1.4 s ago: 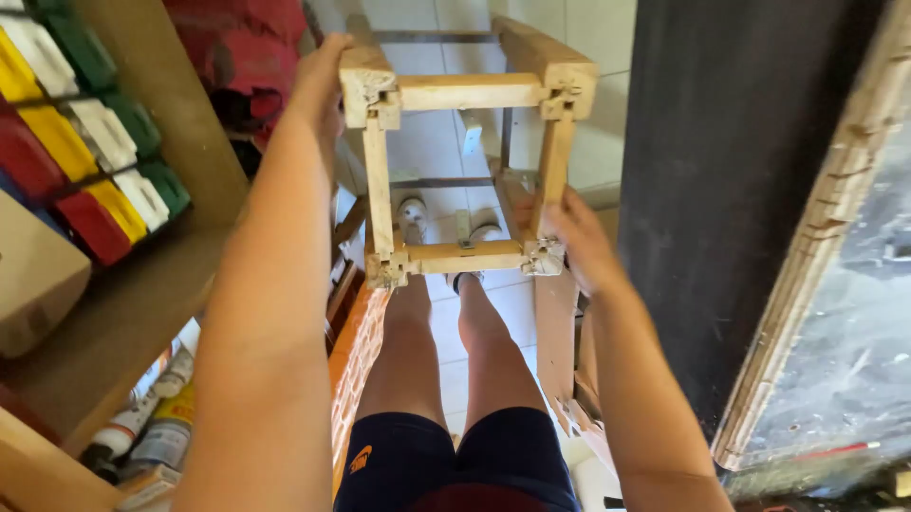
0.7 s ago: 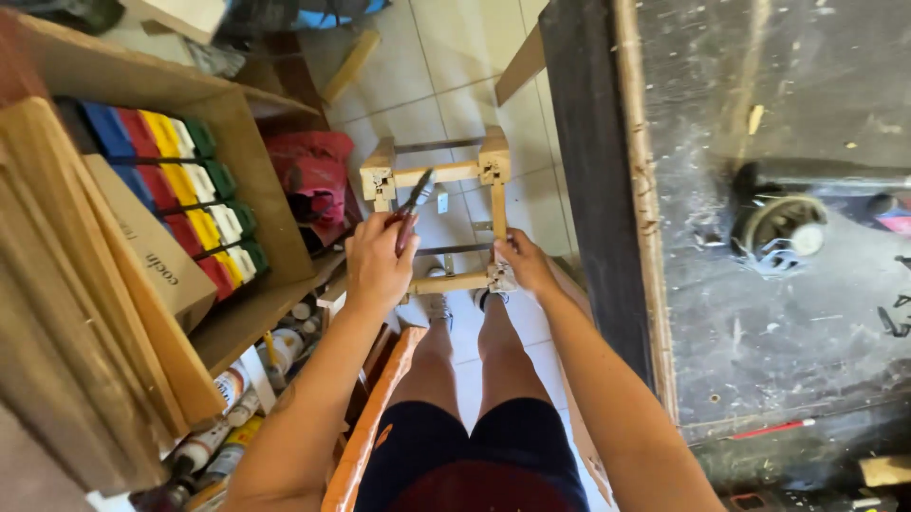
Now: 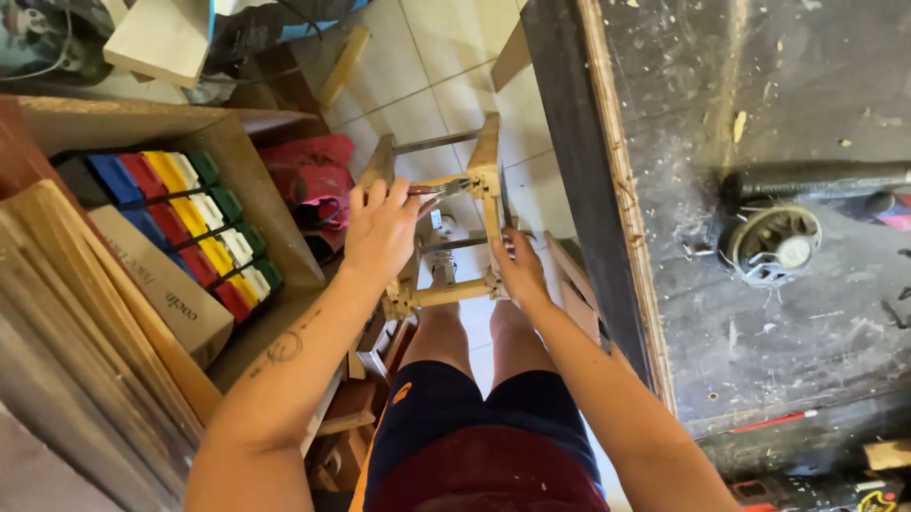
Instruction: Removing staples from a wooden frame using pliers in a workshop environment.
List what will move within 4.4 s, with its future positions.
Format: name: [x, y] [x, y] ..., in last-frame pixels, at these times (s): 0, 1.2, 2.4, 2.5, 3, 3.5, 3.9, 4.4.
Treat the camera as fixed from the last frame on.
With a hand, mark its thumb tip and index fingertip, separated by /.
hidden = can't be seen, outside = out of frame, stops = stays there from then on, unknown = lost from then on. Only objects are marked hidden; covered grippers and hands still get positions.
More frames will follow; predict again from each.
red-handled pliers: [438, 192] [460, 173] [460, 179] [461, 178] [455, 184] [460, 184] [475, 206] [558, 281]
left hand: [411, 214]/[411, 204] [436, 178]/[429, 179] [436, 191]/[420, 192] [436, 192]/[420, 191] [452, 197]/[431, 219] [455, 197]/[432, 211] [465, 230]/[428, 238] [541, 311]/[507, 317]
right hand: [494, 238]/[500, 231] [480, 208]/[506, 177] [478, 201]/[503, 167] [478, 202]/[502, 167] [480, 195]/[501, 158] [483, 195]/[498, 158] [501, 203]/[513, 188] [648, 270]/[640, 275]

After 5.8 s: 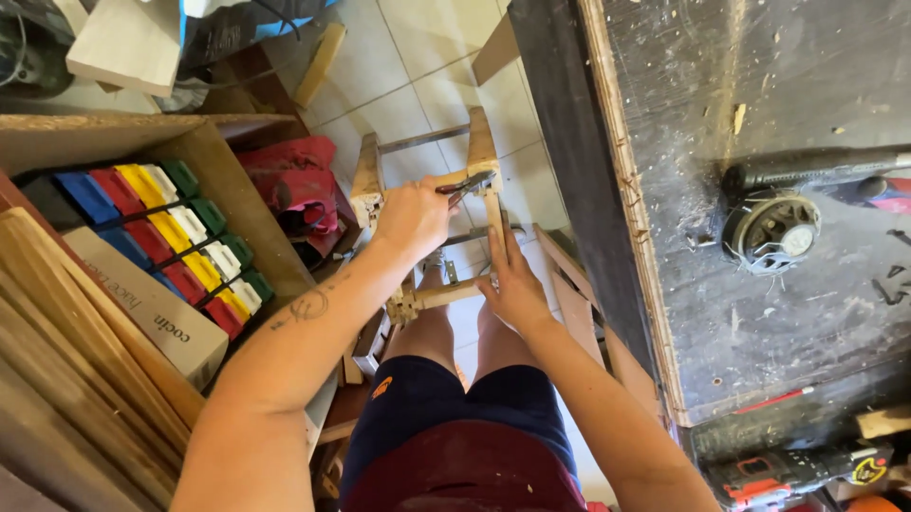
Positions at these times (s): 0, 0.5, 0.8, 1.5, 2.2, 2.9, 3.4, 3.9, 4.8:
red-handled pliers: [464, 186] [468, 180] [468, 182] [473, 182] [460, 178] [460, 177] [454, 180] [458, 185] [588, 282]
left hand: [459, 205]/[434, 203] [448, 209]/[432, 208] [450, 221]/[436, 207] [450, 214]/[443, 197] [420, 217]/[411, 204] [445, 206]/[430, 196] [428, 201]/[420, 198] [449, 220]/[433, 207] [569, 346]/[534, 345]
right hand: [477, 283]/[494, 228] [478, 279]/[491, 223] [478, 280]/[490, 225] [479, 281]/[488, 226] [472, 281]/[483, 226] [473, 280]/[484, 224] [472, 280]/[482, 226] [473, 279]/[482, 226] [585, 265]/[607, 246]

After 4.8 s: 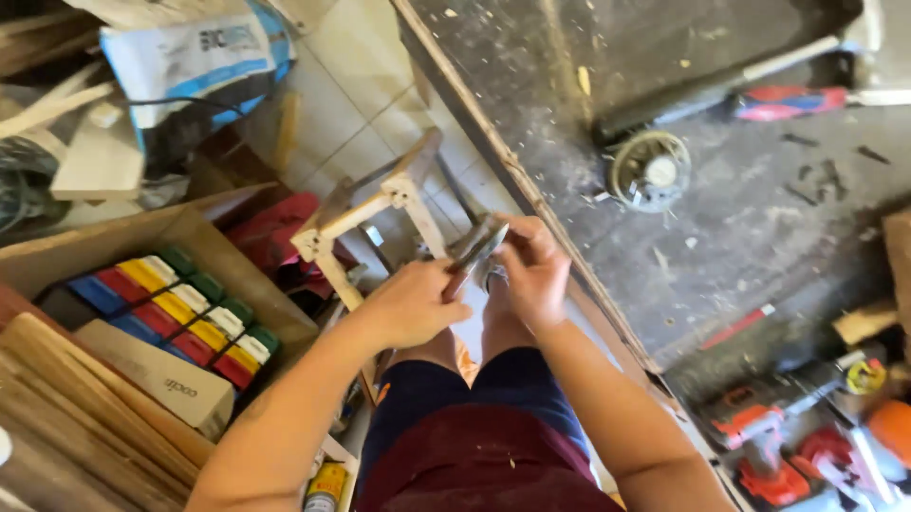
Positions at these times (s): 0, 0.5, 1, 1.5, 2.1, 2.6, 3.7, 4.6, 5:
wooden stool frame: [382, 235] [382, 235] [382, 235] [372, 247] [364, 245] [364, 245] [364, 258] [372, 256] [373, 255]
red-handled pliers: [473, 253] [469, 253] [382, 212] [381, 211] [423, 255] [473, 268] [444, 303] stops
left hand: [469, 313]/[440, 320] [465, 268]/[461, 277] [389, 235]/[382, 243] [385, 231]/[379, 238] [426, 273]/[410, 287] [461, 317]/[447, 320] [443, 334]/[437, 334] [444, 337]/[438, 331] [443, 342]/[439, 332]
right hand: [490, 241]/[504, 219] [646, 179]/[634, 187] [485, 242]/[485, 246] [433, 282]/[436, 229] [455, 240]/[465, 219] [505, 260]/[509, 263] [458, 297]/[450, 264] [465, 286]/[453, 265] [465, 286]/[453, 265]

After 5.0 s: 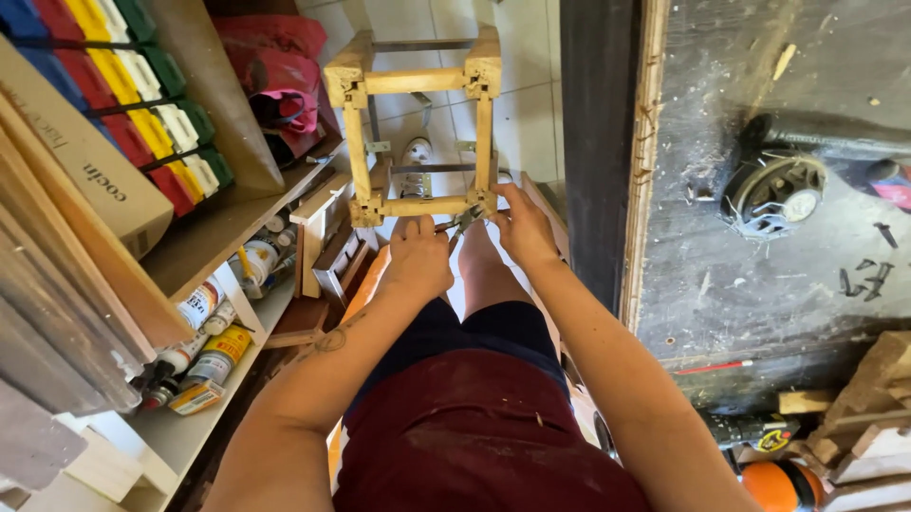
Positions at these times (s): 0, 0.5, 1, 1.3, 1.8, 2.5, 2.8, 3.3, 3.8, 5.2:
red-handled pliers: [460, 220] [460, 224] [448, 231] [453, 226] [447, 231] [438, 232] [476, 283] [441, 233] [454, 223] [462, 220]
left hand: [440, 264]/[437, 252] [442, 265]/[439, 264] [445, 273]/[442, 266] [440, 269]/[434, 259] [435, 271]/[436, 269] [443, 270]/[454, 273] [454, 335]/[468, 341] [430, 271]/[429, 265] [441, 258]/[437, 249] [438, 261]/[439, 257]
right hand: [496, 219]/[494, 191] [494, 219]/[493, 189] [492, 221]/[491, 192] [489, 224]/[491, 196] [490, 222]/[490, 194] [491, 218]/[494, 188] [503, 269]/[495, 256] [899, 210]/[901, 190] [596, 232]/[598, 223] [493, 224]/[494, 189]

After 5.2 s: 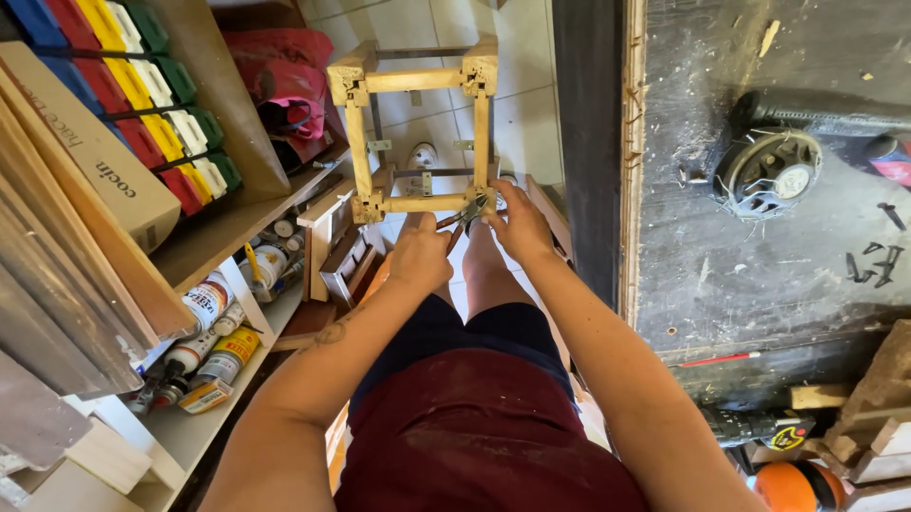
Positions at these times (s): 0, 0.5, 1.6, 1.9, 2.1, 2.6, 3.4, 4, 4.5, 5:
red-handled pliers: [461, 218] [455, 214] [416, 261] [350, 258] [339, 248] [339, 234] [337, 228] [341, 224] [344, 226] [325, 247]
left hand: [437, 258]/[439, 254] [437, 254]/[446, 237] [416, 311]/[423, 305] [354, 304]/[345, 280] [338, 292]/[330, 263] [321, 265]/[326, 252] [327, 272]/[330, 266] [323, 274]/[328, 268] [336, 271]/[339, 261] [334, 287]/[328, 272]
right hand: [490, 219]/[490, 185] [490, 219]/[493, 182] [820, 180]/[823, 194] unknown

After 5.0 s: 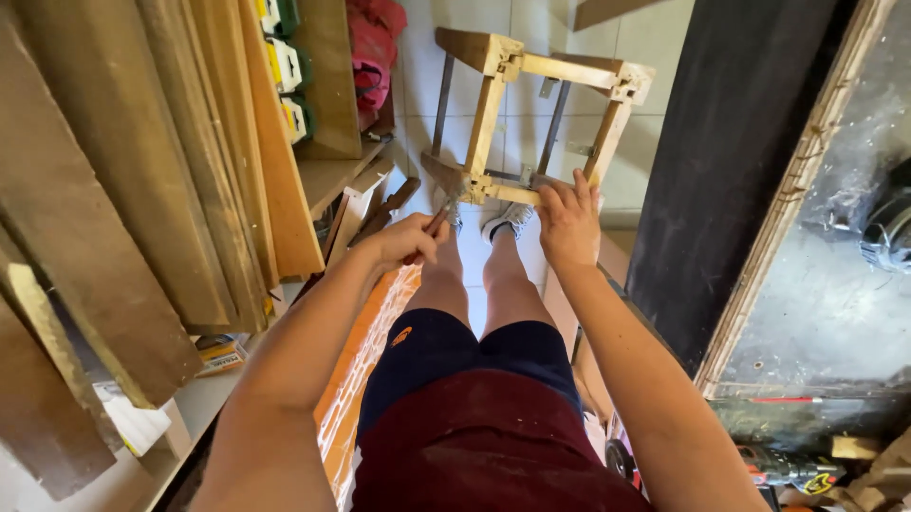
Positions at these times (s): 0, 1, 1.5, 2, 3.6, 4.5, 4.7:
wooden stool frame: [538, 121] [556, 131] [556, 131] [556, 131] [552, 120] [562, 119] [562, 119]
red-handled pliers: [436, 222] [505, 244] [524, 244] [450, 132] [492, 62] [587, 188] [605, 233]
left hand: [436, 265]/[432, 249] [490, 297]/[503, 287] [496, 292]/[519, 284] [436, 179]/[441, 151] [482, 123]/[491, 121] [547, 253]/[559, 244] [574, 299]/[584, 283]
right hand: [537, 211]/[540, 193] [533, 224]/[539, 219] [817, 251]/[813, 248] outside [484, 234]/[501, 174] [614, 176]/[615, 170] [632, 226]/[632, 219]

